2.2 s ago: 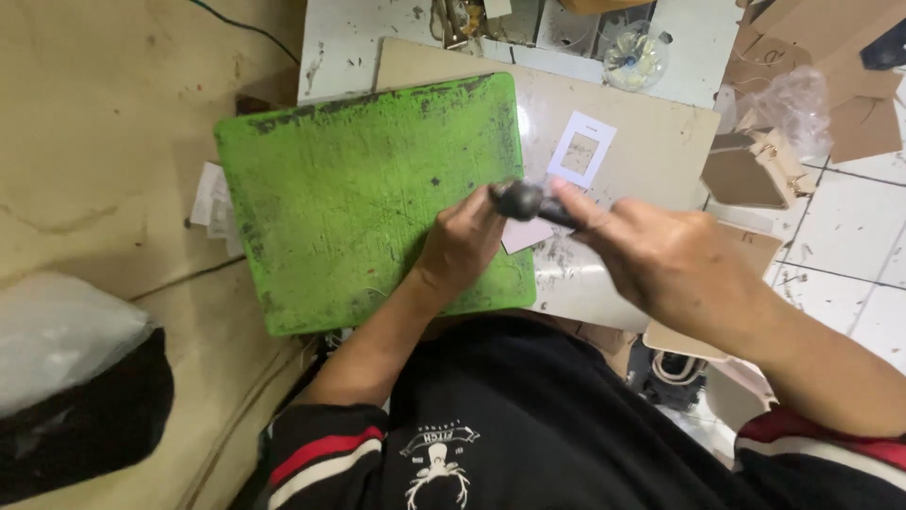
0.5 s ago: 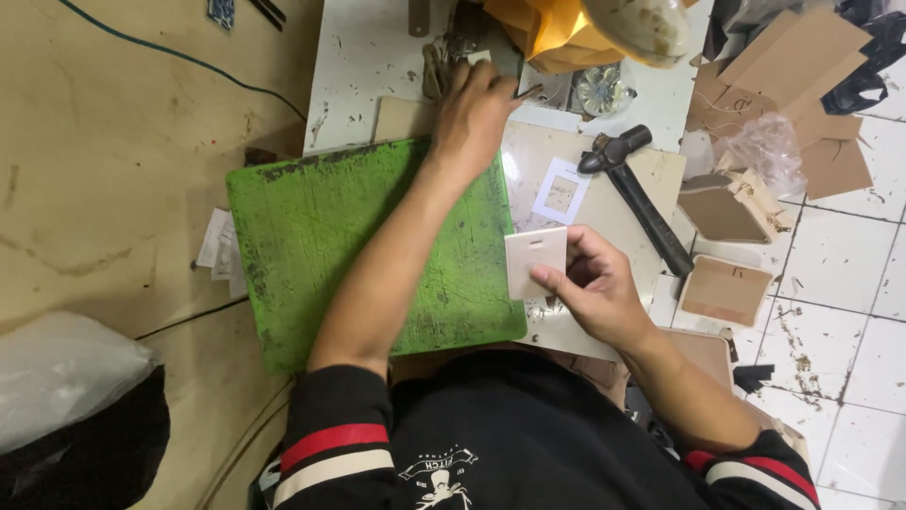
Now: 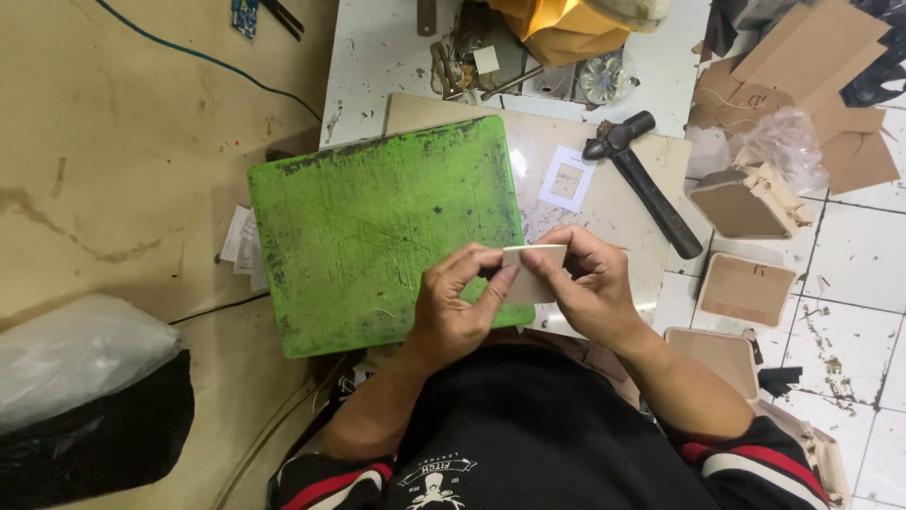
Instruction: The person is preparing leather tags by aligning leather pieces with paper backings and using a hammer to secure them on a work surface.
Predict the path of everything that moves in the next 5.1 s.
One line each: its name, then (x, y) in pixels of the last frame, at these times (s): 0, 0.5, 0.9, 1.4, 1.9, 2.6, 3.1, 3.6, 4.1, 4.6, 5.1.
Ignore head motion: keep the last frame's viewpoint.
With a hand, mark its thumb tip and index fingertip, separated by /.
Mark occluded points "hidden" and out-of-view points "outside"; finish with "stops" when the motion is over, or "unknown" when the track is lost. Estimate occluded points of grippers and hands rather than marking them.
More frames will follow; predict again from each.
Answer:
beige slotted leather tag: (532, 273) (517, 307) (508, 322) (501, 340) (501, 332) (503, 316) (510, 310) (511, 332) (514, 336) (520, 329) (520, 311)
left hand: (519, 271)/(519, 265) (505, 287)/(508, 284) (507, 297)/(505, 286) (516, 307)/(513, 295) (506, 307)/(511, 288) (522, 341)/(515, 271) (516, 329)/(502, 252) (517, 346)/(503, 312) (508, 330)/(503, 310) (495, 279)/(508, 307) (489, 262)/(504, 289)
right hand: (527, 255)/(530, 251) (547, 271)/(536, 272) (532, 293)/(525, 281) (518, 305)/(516, 274) (530, 308)/(515, 284) (531, 293)/(520, 284) (529, 302)/(522, 289) (550, 331)/(530, 312) (535, 323)/(528, 305) (533, 305)/(523, 294) (530, 312)/(520, 298)

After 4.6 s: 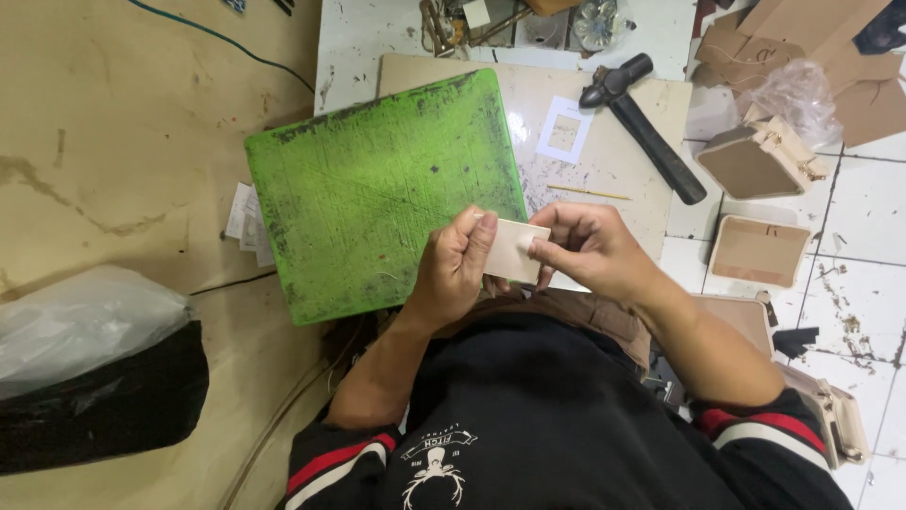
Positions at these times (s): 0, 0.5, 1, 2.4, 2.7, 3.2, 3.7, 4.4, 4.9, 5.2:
beige slotted leather tag: (514, 251) (512, 239) (515, 241) (526, 246) (524, 241) (505, 226) (515, 199) (521, 205) stops
left hand: (490, 215)/(506, 247) (484, 202)/(502, 232) (495, 198)/(511, 232) (522, 207)/(517, 231) (534, 207)/(525, 228) (510, 196)/(504, 218) (525, 246)/(487, 167) (512, 249)/(479, 170) (513, 252)/(477, 175) (513, 247)/(484, 183)
right hand: (531, 247)/(521, 236) (529, 253)/(518, 240) (525, 255)/(518, 244) (525, 264)/(514, 249) (521, 267)/(522, 260) (536, 265)/(515, 246) (540, 230)/(530, 225) (553, 228)/(539, 216) (554, 232)/(541, 206) (554, 230)/(545, 188)

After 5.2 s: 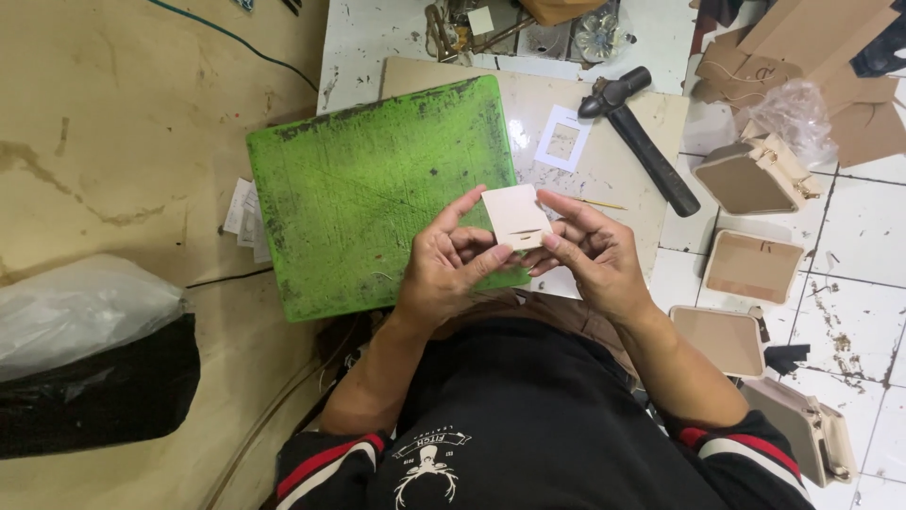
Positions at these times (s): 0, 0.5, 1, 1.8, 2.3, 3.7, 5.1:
beige slotted leather tag: (517, 217) (513, 221) (512, 236) (508, 231) (505, 227) (517, 213) (486, 174)
left hand: (507, 252)/(482, 187) (510, 249)/(483, 194) (513, 272)/(491, 205) (513, 253)/(499, 198) (509, 246)/(493, 197) (505, 229)/(500, 192) (503, 214)/(494, 178)
right hand: (548, 236)/(541, 195) (543, 237)/(529, 212) (528, 261)/(523, 251) (526, 257)/(518, 245) (519, 256)/(519, 242) (536, 212)/(539, 187) (573, 166)/(576, 147)

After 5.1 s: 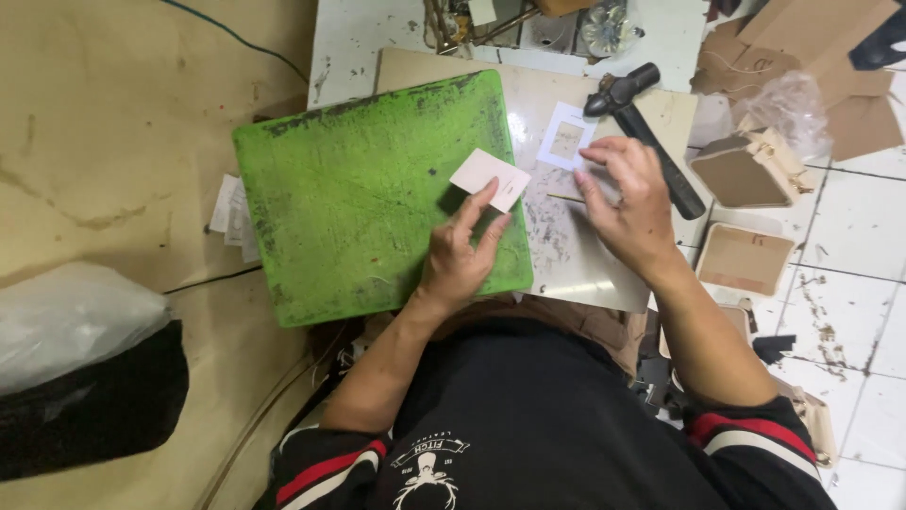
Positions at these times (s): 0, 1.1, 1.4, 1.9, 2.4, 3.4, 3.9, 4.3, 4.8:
black ball-peen hammer: (641, 135) (660, 143) (654, 147) (641, 154) (634, 159) (648, 157) (658, 183) stops
beige slotted leather tag: (490, 180) (595, 132) (594, 133) (593, 129) (593, 128) (551, 167) (559, 234) (542, 241) (506, 237)
left hand: (507, 221)/(498, 184) (585, 150)/(594, 137) (584, 153)/(592, 136) (585, 154)/(591, 133) (584, 166)/(586, 134) (570, 165)/(564, 163) (578, 237)/(573, 234) (548, 245)/(547, 240) (510, 247)/(504, 236)
right hand: (580, 171)/(584, 152) (660, 157)/(660, 133) (650, 162)/(654, 132) (641, 171)/(642, 140) (636, 175)/(636, 142) (647, 167)/(654, 141) (568, 212)/(569, 217) (549, 227)/(549, 219) (537, 219)/(523, 228)

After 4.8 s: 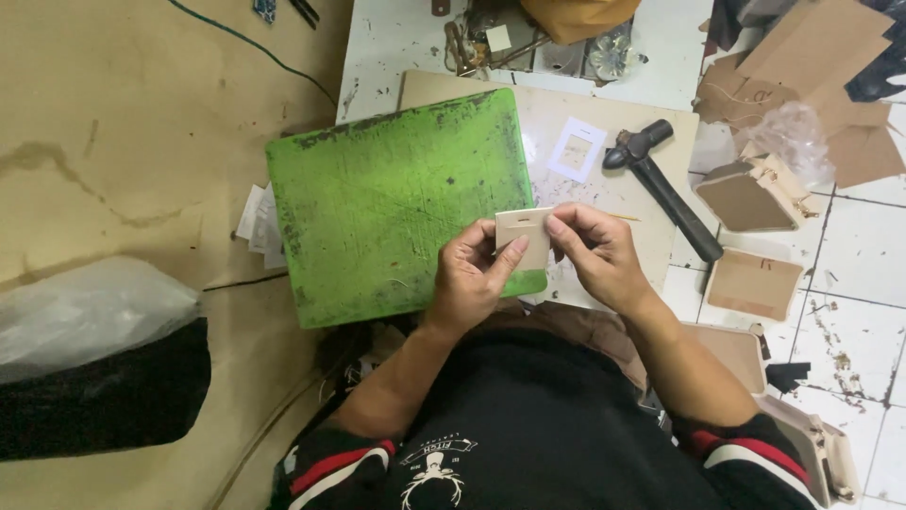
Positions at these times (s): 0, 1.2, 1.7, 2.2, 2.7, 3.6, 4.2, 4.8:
beige slotted leather tag: (522, 239) (427, 233) (435, 229) (443, 226) stops
left hand: (528, 243)/(522, 234) (405, 216)/(413, 207) (486, 172)/(473, 144) (501, 8)/outside (469, 53)/(476, 47) (500, 163)/(504, 157) (346, 261)/(340, 249) (271, 265)/(272, 269)
right hand: (553, 219)/(540, 228) (480, 178)/(482, 183) (566, 138)/(568, 135) (575, 144)/(575, 142) (579, 158)/(578, 150) (517, 253)/(519, 222) (512, 249)/(512, 225) (515, 242)/(515, 220)

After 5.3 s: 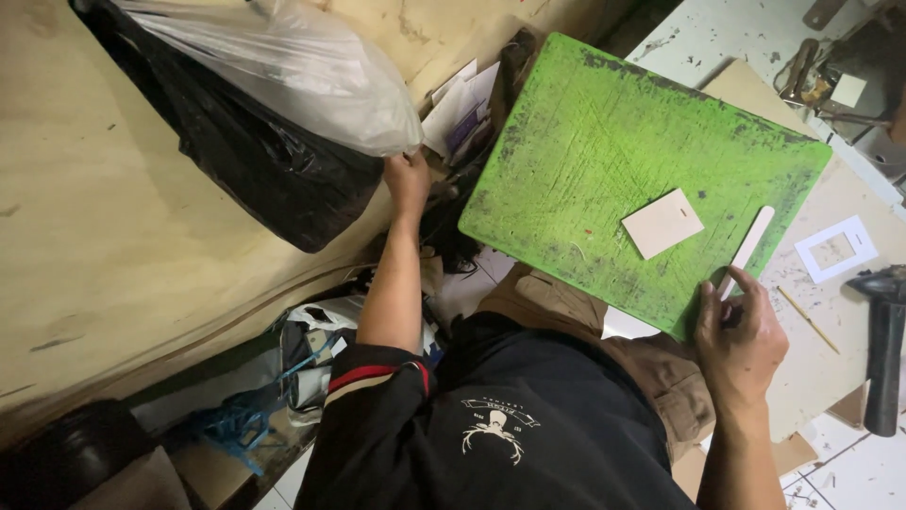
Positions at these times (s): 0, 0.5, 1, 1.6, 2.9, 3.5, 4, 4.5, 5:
left hand: (416, 145)/(409, 136) (431, 159)/(437, 150) (450, 187)/(464, 164) (446, 160)/(448, 153) (435, 154)/(444, 157) (435, 152)/(438, 144) (436, 144)/(430, 134) (437, 143)/(438, 136) (436, 144)/(438, 139)

